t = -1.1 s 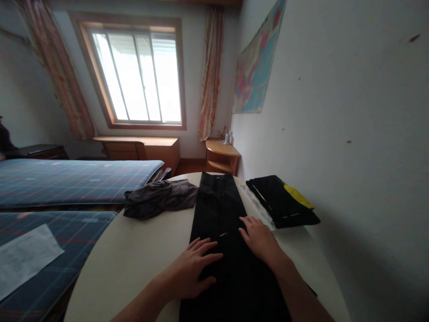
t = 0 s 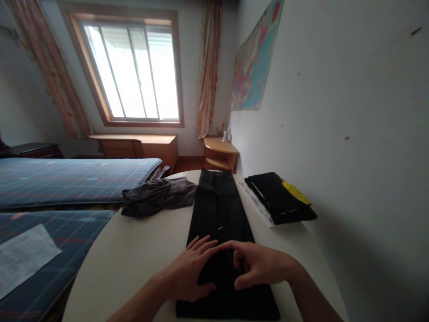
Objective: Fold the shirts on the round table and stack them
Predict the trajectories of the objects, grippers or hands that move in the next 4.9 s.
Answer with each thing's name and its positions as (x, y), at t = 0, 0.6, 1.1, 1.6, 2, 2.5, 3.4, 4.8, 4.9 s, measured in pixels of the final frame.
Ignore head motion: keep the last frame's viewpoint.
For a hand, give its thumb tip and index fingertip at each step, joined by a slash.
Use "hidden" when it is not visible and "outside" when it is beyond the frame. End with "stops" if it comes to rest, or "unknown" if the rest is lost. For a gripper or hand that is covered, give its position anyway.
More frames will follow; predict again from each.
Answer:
black trousers: (223, 233) (223, 233) (221, 233) (219, 234) (218, 233) (220, 229) (220, 223) (219, 218) (220, 219)
left hand: (208, 294)/(223, 249) (223, 281)/(228, 289) (225, 296)/(228, 301) (225, 306)/(233, 307) (226, 321)/(239, 292) (218, 308)/(230, 267) (207, 281)/(212, 277) (204, 235)/(203, 240) (203, 234)/(202, 239)
right hand: (239, 292)/(221, 251) (235, 262)/(227, 248) (229, 246)/(225, 249) (228, 240)/(222, 244) (223, 244)/(218, 226) (224, 233)/(221, 218) (225, 297)/(218, 274) (227, 282)/(229, 241) (237, 275)/(229, 239)

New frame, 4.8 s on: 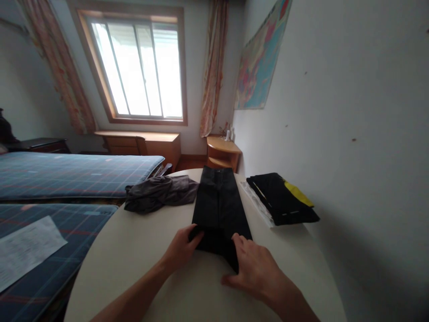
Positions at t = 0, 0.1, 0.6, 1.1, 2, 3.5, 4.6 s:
black trousers: (220, 216) (220, 217) (220, 220) (220, 220) (219, 243) (225, 262) (219, 272)
left hand: (204, 232)/(204, 237) (203, 231)/(203, 236) (201, 240)/(199, 242) (198, 223)/(190, 201) (196, 257)/(198, 238) (212, 243)/(220, 236) (203, 237)/(203, 229)
right hand: (225, 279)/(229, 239) (236, 272)/(229, 237) (252, 261)/(237, 260) (240, 215)/(236, 205) (224, 265)/(223, 256) (240, 251)/(233, 243) (233, 247)/(229, 238)

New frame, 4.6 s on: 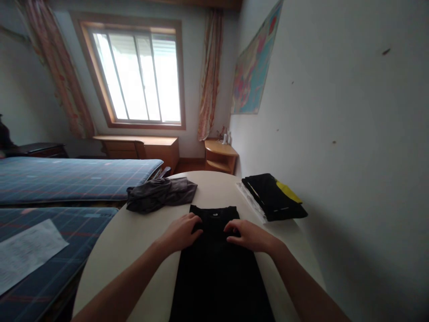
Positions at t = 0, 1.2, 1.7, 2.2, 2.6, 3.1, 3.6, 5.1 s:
black trousers: (216, 264) (215, 258) (215, 258) (216, 252) (219, 230) (217, 215) (218, 250) (215, 225)
left hand: (200, 233)/(201, 226) (194, 215)/(197, 202) (201, 223)/(205, 208) (202, 222)/(205, 216) (208, 235)/(213, 223) (210, 238)/(213, 218) (207, 231)/(212, 218) (192, 202)/(190, 195)
right hand: (229, 241)/(225, 233) (231, 214)/(225, 208) (218, 222)/(217, 210) (219, 230)/(219, 214) (228, 218)/(227, 214) (210, 236)/(210, 218) (225, 230)/(220, 219) (241, 205)/(245, 201)

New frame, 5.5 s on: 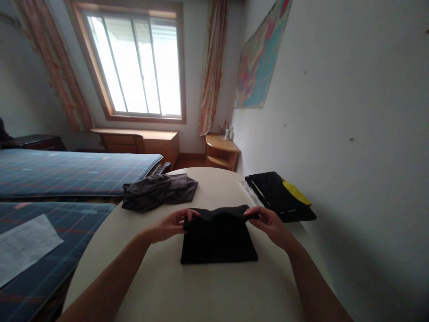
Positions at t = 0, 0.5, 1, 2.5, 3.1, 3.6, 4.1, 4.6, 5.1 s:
black trousers: (219, 237) (217, 239) (218, 239) (226, 268) (252, 231) (278, 190) stops
dark grey shirt: (159, 191) (159, 191) (159, 191) (159, 191) (159, 191) (159, 191) (159, 191) (164, 191) (205, 212)
left hand: (192, 230)/(188, 224) (186, 225)/(192, 220) (188, 219)/(192, 213) (208, 234)/(213, 217) (205, 224)/(206, 209) (205, 224)/(205, 209) (196, 215)/(198, 205) (173, 209)/(176, 205) (195, 221)/(194, 217)
right hand: (249, 219)/(247, 215) (247, 244)/(245, 245) (243, 220)/(237, 214) (224, 236)/(231, 244) (247, 204)/(247, 201) (277, 168)/(285, 165) (258, 181)/(262, 177) (222, 214)/(221, 205) (219, 220)/(217, 218)

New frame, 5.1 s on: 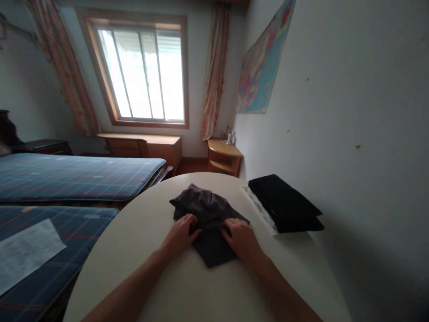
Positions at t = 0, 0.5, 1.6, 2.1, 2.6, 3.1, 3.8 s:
dark grey shirt: (208, 220) (215, 222) (220, 233) (214, 241) (219, 251) (218, 257) (215, 249)
left hand: (197, 230)/(197, 225) (194, 224)/(198, 217) (205, 239)/(213, 235) (189, 222)/(193, 212) (175, 201)/(178, 197) unknown
right hand: (222, 229)/(221, 226) (254, 204)/(249, 211) (262, 205)/(260, 201) (228, 227)/(230, 217) (249, 206)/(244, 205) (230, 233)/(235, 228) (245, 217)/(242, 216)

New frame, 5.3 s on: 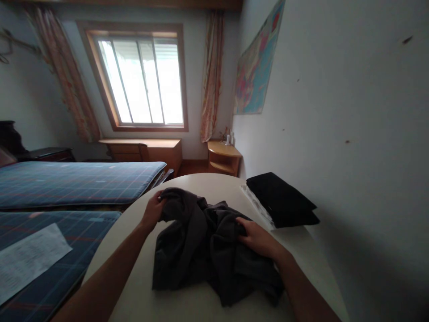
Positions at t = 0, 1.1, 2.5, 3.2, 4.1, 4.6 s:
dark grey shirt: (209, 243) (213, 227) (210, 219) stops
left hand: (170, 194)/(169, 190) (180, 203)/(184, 199) (169, 206)/(171, 205) (187, 232)/(191, 222) (186, 232)/(191, 233) (186, 231)/(189, 233)

